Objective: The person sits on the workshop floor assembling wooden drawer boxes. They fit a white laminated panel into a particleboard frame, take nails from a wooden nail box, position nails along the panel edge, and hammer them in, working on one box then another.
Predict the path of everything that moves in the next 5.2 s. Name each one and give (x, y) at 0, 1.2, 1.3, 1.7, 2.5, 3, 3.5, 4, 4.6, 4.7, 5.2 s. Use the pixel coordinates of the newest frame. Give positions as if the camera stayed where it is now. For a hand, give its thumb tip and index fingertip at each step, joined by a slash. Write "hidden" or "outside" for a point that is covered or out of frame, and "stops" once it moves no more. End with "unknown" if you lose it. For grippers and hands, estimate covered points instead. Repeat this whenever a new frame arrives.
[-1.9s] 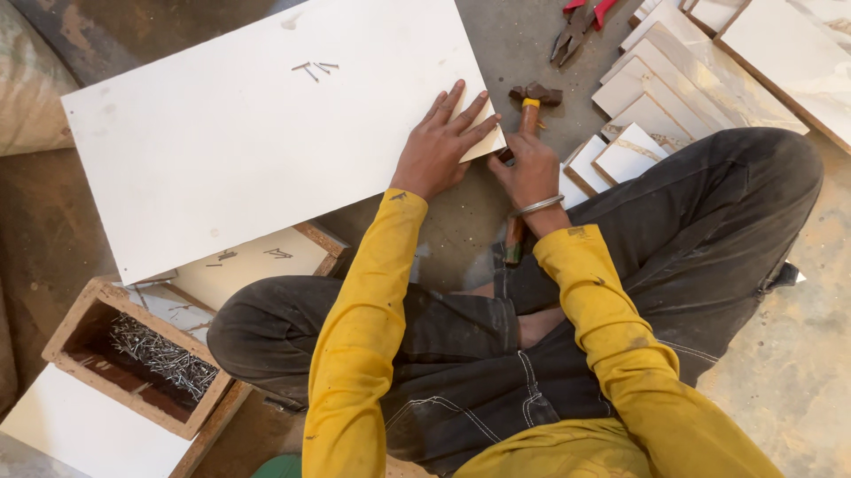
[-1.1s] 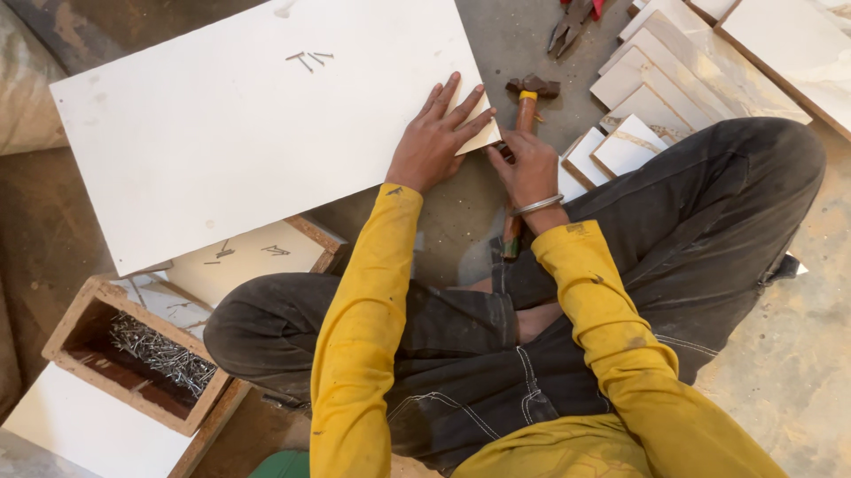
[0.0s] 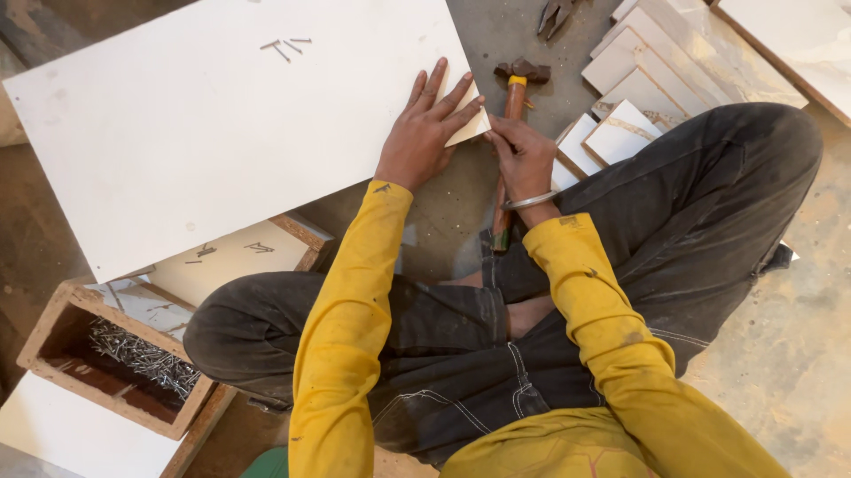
hammer with wooden handle: (513, 122) (521, 120) (546, 126) (537, 138) (575, 106) (600, 146) (563, 130) (506, 138) (536, 102) (534, 98) (517, 139)
left hand: (445, 138)/(485, 97) (472, 133)/(466, 79) (470, 134)/(466, 79) (476, 136)/(462, 41) (476, 136)/(457, 62) (474, 131)/(456, 62) (475, 130)/(455, 59) (477, 127)/(457, 57) (473, 123)/(456, 57) (463, 109)/(451, 63) (368, 28)/(367, 31)
right hand: (490, 134)/(492, 118) (508, 134)/(519, 125) (537, 132)/(528, 132) (540, 166)/(551, 170) (565, 151)/(580, 150) (560, 174)/(566, 166) (546, 160)/(557, 163) (506, 162)/(523, 161) (539, 114)/(552, 94) (536, 125)/(551, 100) (442, 69)/(454, 21)

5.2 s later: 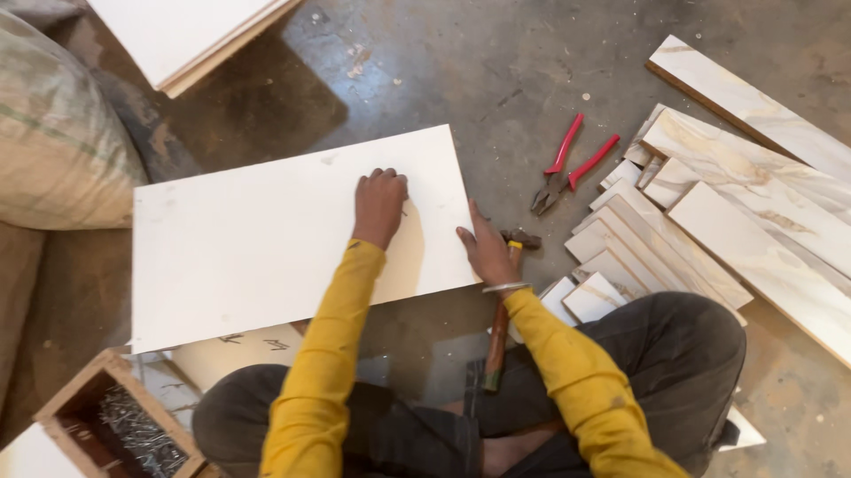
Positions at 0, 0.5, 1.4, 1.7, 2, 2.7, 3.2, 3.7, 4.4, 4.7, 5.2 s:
left hand: (403, 190)/(402, 192) (425, 125)/(418, 123) (423, 136)/(418, 134) (447, 140)/(444, 137) (444, 141)/(442, 137) (443, 134)/(439, 131) (441, 147)/(439, 142) stops
right hand: (455, 226)/(470, 194) (456, 210)/(466, 181) (455, 174)/(456, 152) (451, 170)/(454, 146) (449, 169)/(453, 149) (450, 170)/(452, 149) (450, 168)/(453, 149) (452, 167)/(454, 148) (451, 169)/(455, 151) (451, 168)/(455, 150) (474, 190)/(476, 177)

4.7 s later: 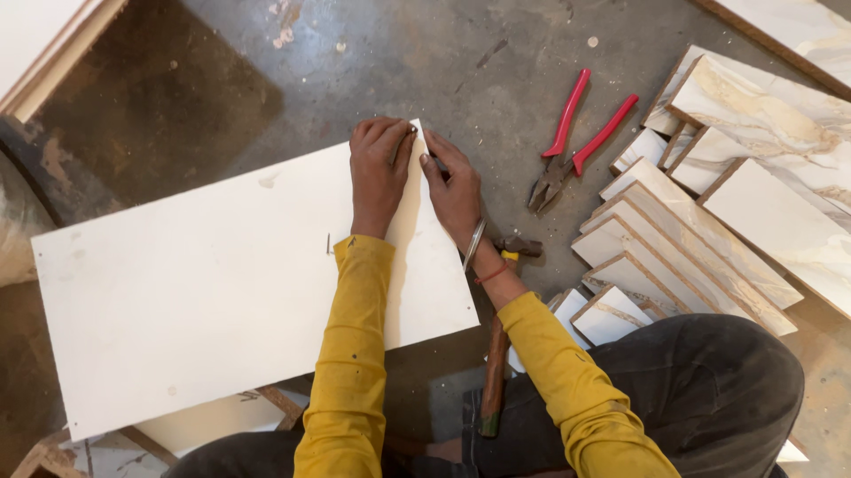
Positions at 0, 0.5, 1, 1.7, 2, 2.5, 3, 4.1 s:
hammer with wooden handle: (499, 332) (499, 332) (508, 305) (463, 158) (456, 150) (459, 152) (451, 163) (450, 119)
left hand: (412, 137)/(408, 126) (413, 134)/(409, 125) (416, 130)/(414, 122) (419, 130)/(416, 118) (419, 131)/(415, 119) (420, 131)/(417, 120) (418, 127)/(416, 115) (398, 136)/(379, 75)
right hand: (424, 156)/(426, 130) (455, 184)/(455, 166) (494, 257)/(510, 247) (479, 187)/(500, 149) (478, 178)/(495, 136) (482, 181)/(496, 140) (480, 184)/(492, 146) (490, 151)/(508, 103)

